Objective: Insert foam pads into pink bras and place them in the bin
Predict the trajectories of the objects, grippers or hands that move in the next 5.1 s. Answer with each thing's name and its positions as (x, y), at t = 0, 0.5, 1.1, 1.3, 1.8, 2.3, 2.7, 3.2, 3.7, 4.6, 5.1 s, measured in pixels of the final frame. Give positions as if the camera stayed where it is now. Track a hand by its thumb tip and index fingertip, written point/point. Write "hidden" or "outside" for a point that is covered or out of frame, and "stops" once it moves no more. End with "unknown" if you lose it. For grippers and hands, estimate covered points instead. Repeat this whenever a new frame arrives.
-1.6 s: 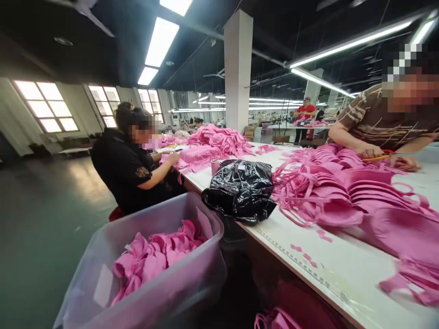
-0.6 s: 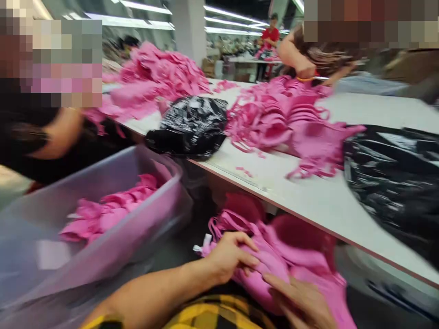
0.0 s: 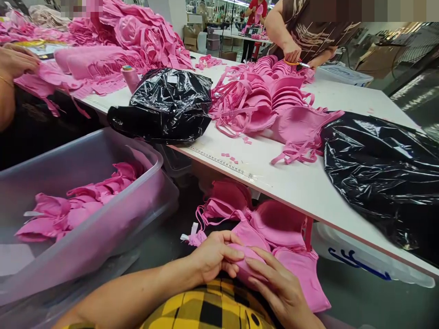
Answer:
pink bra: (271, 256) (271, 256) (271, 256) (271, 256) (271, 256) (271, 256) (271, 256) (274, 253) (272, 250) (273, 246) (280, 249)
pink oval foam pad: (247, 262) (245, 251) (245, 259) (247, 263) (245, 265) (239, 261) (235, 260) (232, 228) (232, 228) hidden hidden
left hand: (245, 256)/(239, 244) (249, 248)/(240, 244) (250, 254)/(242, 253) (247, 263)/(245, 264) (241, 263)/(241, 272) (239, 259)/(239, 266) (238, 259)/(240, 263) (226, 231)/(233, 232) (227, 232)/(227, 233) (238, 239)/(232, 243) (243, 243)/(244, 248)
right hand: (254, 275)/(244, 263) (256, 268)/(251, 262) (256, 269)/(255, 264) (256, 267)/(256, 267) (244, 267)/(247, 260) (242, 264)/(243, 266) (239, 263)/(239, 267) (240, 233)/(241, 243) (241, 234)/(240, 242) (243, 235)/(248, 244) (245, 222)/(239, 226)

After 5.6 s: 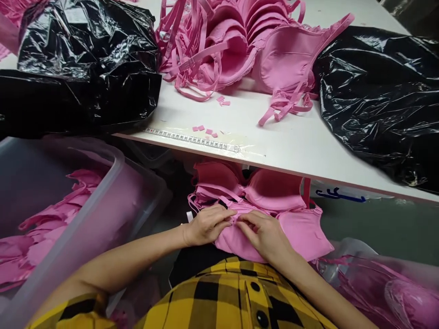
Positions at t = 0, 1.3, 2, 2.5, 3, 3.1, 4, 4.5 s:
pink bra: (276, 230) (270, 243) (271, 239) (270, 237) (262, 247) (268, 249) (272, 237) (271, 242)
left hand: (232, 224)/(239, 216) (226, 248)/(228, 234) (224, 238)/(228, 242) (224, 242)/(229, 245) (226, 247)/(223, 251) (225, 244)/(222, 248) (233, 236)/(236, 226) (228, 239)/(233, 239)
right hand: (242, 223)/(237, 224) (234, 240)/(229, 238) (235, 240)/(232, 237) (235, 237)/(235, 246) (240, 230)/(240, 235) (243, 226)/(242, 220) (238, 236)/(238, 242) (233, 239)/(234, 250)

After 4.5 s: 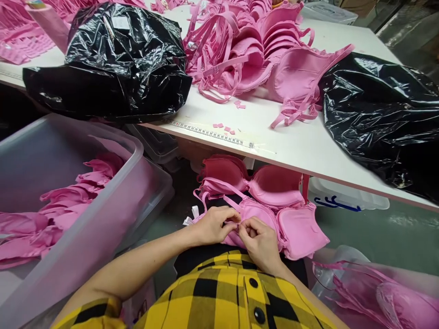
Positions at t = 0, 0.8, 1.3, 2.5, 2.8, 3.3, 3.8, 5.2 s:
pink bra: (276, 227) (277, 224) (281, 222) (278, 220) (286, 225) (289, 233) (281, 233) (276, 230)
left hand: (237, 224)/(241, 224) (238, 221)/(241, 222) (244, 224)/(248, 224) (242, 214)/(241, 203) (237, 225)/(237, 212) (241, 225)/(242, 215) unknown
right hand: (241, 225)/(241, 235) (241, 215)/(241, 224) (242, 214)/(245, 224) (248, 227)/(242, 223) (250, 226)/(241, 227) (268, 210)/(263, 217) (263, 201)/(259, 207) (242, 244)/(243, 251)

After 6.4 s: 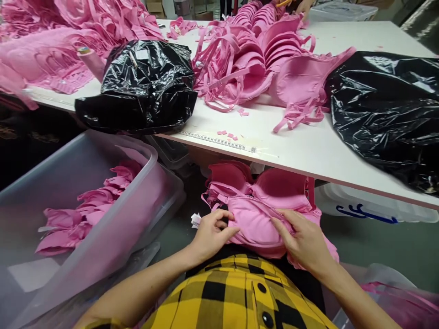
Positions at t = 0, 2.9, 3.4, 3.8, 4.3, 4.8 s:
pink oval foam pad: hidden hidden hidden (210, 158) (297, 239) (317, 261)

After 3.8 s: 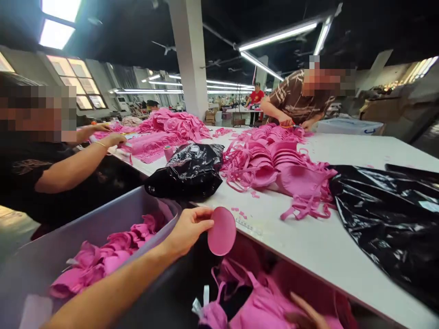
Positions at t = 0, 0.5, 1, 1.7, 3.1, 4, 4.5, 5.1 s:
pink bra: (268, 306) (268, 306) (268, 306) (268, 306) (268, 306) (268, 306) outside outside
pink oval foam pad: (222, 231) outside outside outside outside outside outside hidden
left hand: (215, 221)/(218, 214) outside outside outside outside outside outside outside

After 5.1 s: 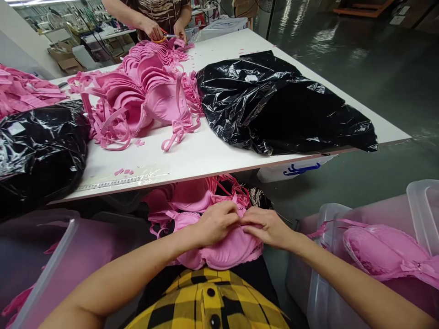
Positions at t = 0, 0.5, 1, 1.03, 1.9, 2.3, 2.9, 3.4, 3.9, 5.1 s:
pink bra: (214, 245) (213, 247) (213, 248) (213, 248) (211, 250) (211, 251) (212, 253) (210, 254) (210, 255) (207, 239)
left hand: (235, 220)/(237, 224) (232, 221)/(227, 222) (232, 232)/(228, 223) (232, 236)/(229, 224) (227, 235)/(233, 238) (231, 236)/(233, 235) (232, 235)/(234, 237) (242, 244)/(238, 243) (246, 252)/(239, 251) (216, 278)/(220, 283)
right hand: (246, 226)/(242, 228) (242, 235)/(237, 243) (239, 231)/(233, 239) (240, 232)/(234, 240) (243, 234)/(235, 239) (239, 226)/(242, 234) (242, 228)/(245, 235) (245, 236)/(243, 238) (242, 241)/(253, 246) (244, 261)/(240, 256)

